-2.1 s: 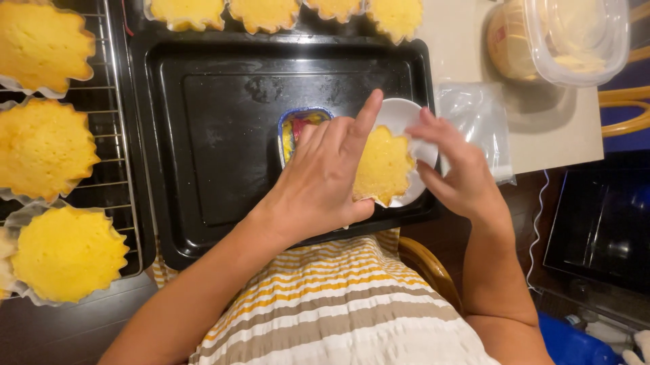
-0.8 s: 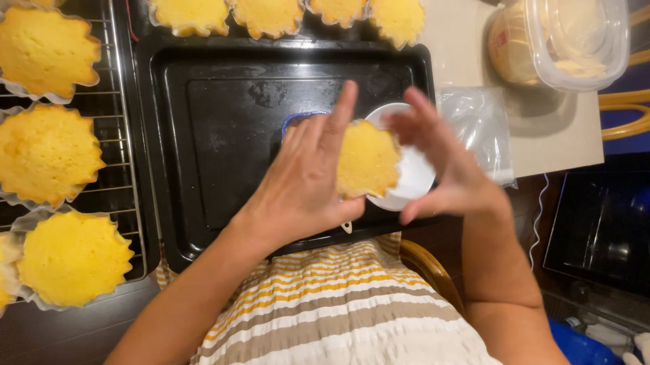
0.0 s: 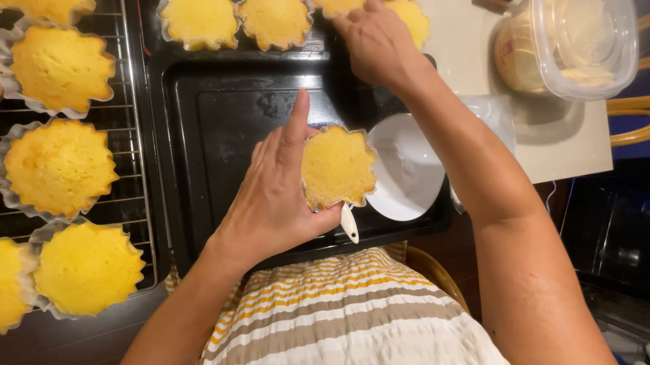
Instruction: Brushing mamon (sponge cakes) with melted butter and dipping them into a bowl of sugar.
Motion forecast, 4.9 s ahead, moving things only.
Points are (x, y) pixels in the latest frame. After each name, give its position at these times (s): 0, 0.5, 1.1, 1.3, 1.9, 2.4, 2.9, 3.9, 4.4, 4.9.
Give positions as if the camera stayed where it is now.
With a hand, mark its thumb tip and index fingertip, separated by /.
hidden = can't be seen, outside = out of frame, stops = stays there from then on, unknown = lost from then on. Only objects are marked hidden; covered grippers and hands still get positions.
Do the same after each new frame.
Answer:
yellow sponge cake in fluted liner: (336, 167) (332, 141) (349, 25) (336, 26) stops
yellow sponge cake in fluted liner: (87, 269) (87, 269) (87, 269) (87, 269) (87, 269) (87, 269) (87, 269) (87, 269) (78, 254) (88, 257)
pink silicone brush with cream handle: (347, 217) (347, 217) (347, 217) (347, 217) (347, 217) (347, 217) (347, 217) (347, 217) (235, 256) (258, 246)
blue butter tub: (313, 173) (313, 173) (313, 173) (313, 173) (313, 173) (313, 173) (318, 162) (329, 189) stops
left hand: (338, 206)/(297, 91) (331, 177)/(285, 67) (351, 46)/(338, 20) (360, 63)/(345, 20) (401, 230)/(381, 157) (294, 203)/(270, 162) (302, 189)/(286, 150) (206, 267)/(168, 220) (126, 278)/outside (141, 279)/(9, 211)

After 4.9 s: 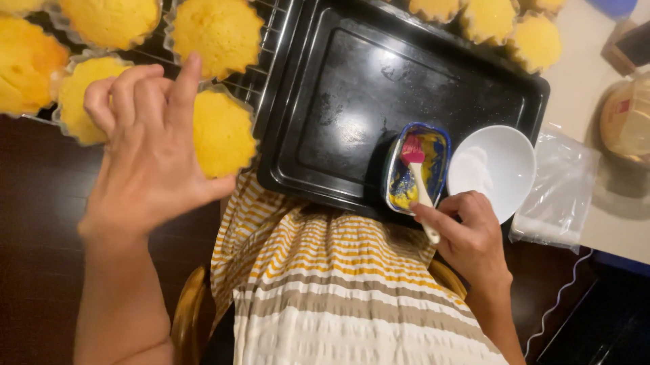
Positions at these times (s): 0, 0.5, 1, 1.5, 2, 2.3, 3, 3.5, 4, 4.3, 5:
yellow sponge cake in fluted liner: (214, 133) (344, 139) (347, 140) (336, 143) (303, 150) (240, 156) (318, 149) (348, 127) (360, 119) (364, 124) (357, 127)
pink silicone brush with cream handle: (421, 189) (451, 175) (456, 190) (466, 194) (460, 194) (461, 191) (455, 189) (511, 178) (421, 185) (451, 152) (441, 189)
left hand: (236, 176)/(191, 53) (339, 178)/(350, 84) (333, 179)/(330, 85) (333, 182)/(320, 86) (309, 194)/(267, 95) (263, 201)/(175, 106) (279, 171)/(291, 101) (305, 116)/(341, 107) (322, 103)/(360, 76) (325, 102)/(365, 81) (321, 109)/(361, 83)
right hand: (422, 220)/(414, 207) (461, 182)/(468, 175) (465, 188)/(469, 186) (473, 192)/(477, 189) (469, 194)/(474, 191) (474, 195)/(479, 191) (473, 195)/(474, 186) (589, 206)/(565, 186) (474, 198)/(474, 179) (489, 172)/(490, 158) (471, 193)/(476, 179)

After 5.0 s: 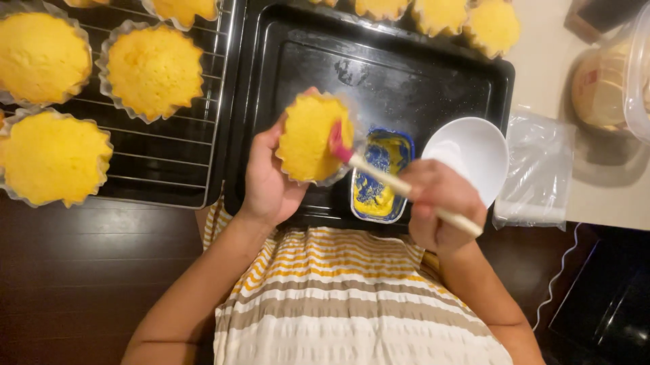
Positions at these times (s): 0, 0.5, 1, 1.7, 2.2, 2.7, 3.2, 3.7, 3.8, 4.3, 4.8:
yellow sponge cake in fluted liner: (316, 138) (314, 139) (311, 137) (305, 135) (323, 140) (332, 141) (302, 93) (293, 49) (294, 61) stops
yellow sponge cake in fluted liner: (52, 157) (52, 157) (52, 157) (52, 157) (52, 157) (52, 157) (52, 157) (52, 157) (52, 157) (52, 157) (69, 160)
pink silicone brush with cream handle: (403, 188) (405, 158) (370, 195) (420, 177) (470, 148) (401, 190) (476, 156) (442, 174) (436, 165) (405, 159) (413, 161)
left hand: (278, 126)/(315, 95) (276, 127)/(313, 95) (272, 125)/(313, 98) (265, 127)/(301, 108) (283, 128)/(321, 114) (296, 134)/(327, 102) (265, 91)/(300, 73) (260, 59)/(301, 51) (252, 74)/(320, 87) (158, 187)/(79, 158) (113, 189)/outside
right hand: (424, 190)/(428, 175) (410, 183)/(416, 174) (393, 204)/(398, 197) (435, 167)/(431, 167) (496, 151)/(491, 144) (421, 186)/(425, 175) (508, 157)/(504, 152) (456, 171)/(458, 164) (447, 163)/(451, 157) (417, 156)/(418, 152) (426, 157)/(427, 150)

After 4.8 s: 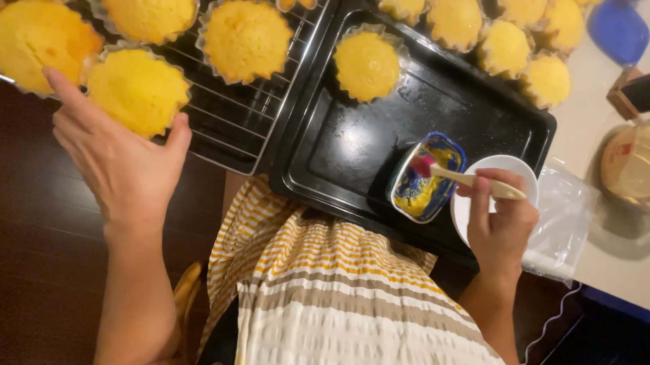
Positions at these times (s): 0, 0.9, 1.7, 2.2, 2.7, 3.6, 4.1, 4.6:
yellow sponge cake in fluted liner: (137, 91) (375, 140) (391, 145) (380, 141) (376, 137) (388, 145) (382, 146) (381, 144)
pink silicone brush with cream handle: (466, 179) (486, 203) (470, 202) (501, 189) (474, 173) (531, 178) (495, 196) (470, 204)
left hand: (171, 131)/(46, 83) (355, 162)/(366, 96) (372, 130)/(407, 98) (356, 123)/(395, 97) (354, 123)/(386, 99) (370, 126)/(404, 104) (366, 134)/(397, 102) (365, 133)/(396, 99)
right hand: (481, 178)/(483, 172) (533, 232)/(524, 210) (499, 229)/(511, 210) (519, 221)/(530, 208) (493, 168)/(491, 166) (556, 190)/(561, 185) (492, 206)/(512, 205) (491, 218)/(500, 211)

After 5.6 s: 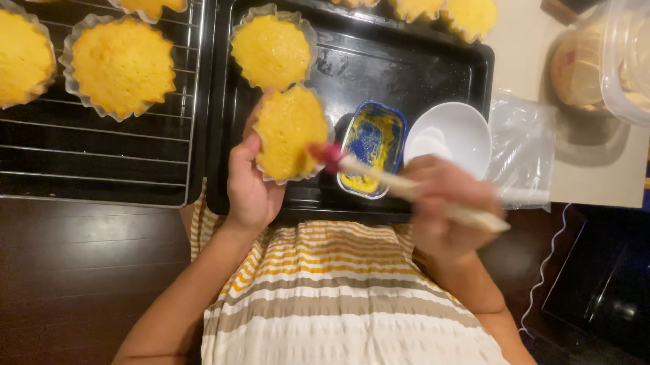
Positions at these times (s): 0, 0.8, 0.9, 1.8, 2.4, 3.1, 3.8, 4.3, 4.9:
yellow sponge cake in fluted liner: (290, 134) (262, 138) (255, 137) stops
golden sponge cake in fluted liner: (122, 67) (122, 67) (122, 67) (120, 77) (127, 69) (132, 96) (268, 134) (322, 136) (328, 142)
pink silicone brush with cream handle: (406, 188) (448, 168) (444, 170) (399, 174) (400, 174) (449, 165) (415, 160) (420, 181) (407, 180)
left hand: (254, 139)/(276, 96) (264, 162)/(202, 111) (256, 172)/(178, 112) (161, 105)/(69, 88) (168, 102)/(44, 56) (155, 128)/(59, 89) (210, 130)/(260, 103) (275, 115)/(321, 99) (289, 122)/(323, 95)
right hand: (429, 196)/(432, 184) (488, 165)/(489, 159) (480, 166)/(481, 162) (415, 165)/(413, 160) (415, 164)/(413, 160) (484, 160)/(481, 157) (431, 149)/(428, 146) (482, 174)/(484, 164) (448, 174)/(457, 161)

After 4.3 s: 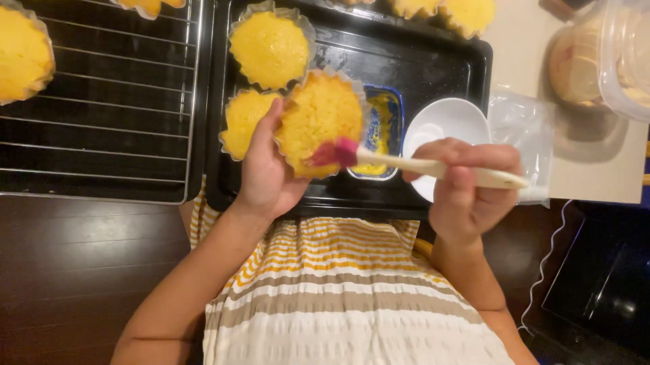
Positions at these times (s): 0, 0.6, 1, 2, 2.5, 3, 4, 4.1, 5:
golden sponge cake in fluted liner: (320, 126) (326, 132) (319, 131) (317, 136) (323, 131) (319, 128) (386, 96) (430, 115) (465, 170)
pink silicone brush with cream handle: (418, 166) (406, 166) (416, 161) (410, 169) (375, 217) (389, 215) (369, 170) stops
left hand: (272, 104)/(319, 88) (287, 111)/(320, 84) (283, 109)/(319, 84) (275, 113)/(319, 91) (275, 114)/(314, 101) (272, 112)/(315, 99) (350, 85)/(387, 46) (418, 112)/(437, 58) (457, 172)/(459, 169)
right hand: (481, 160)/(483, 149) (447, 159)/(456, 147) (445, 154)/(454, 148) (415, 170)/(433, 167) (394, 201)/(404, 202) (391, 206)/(407, 203) (468, 188)/(463, 169) (520, 178)/(524, 164) (520, 193)/(525, 178)

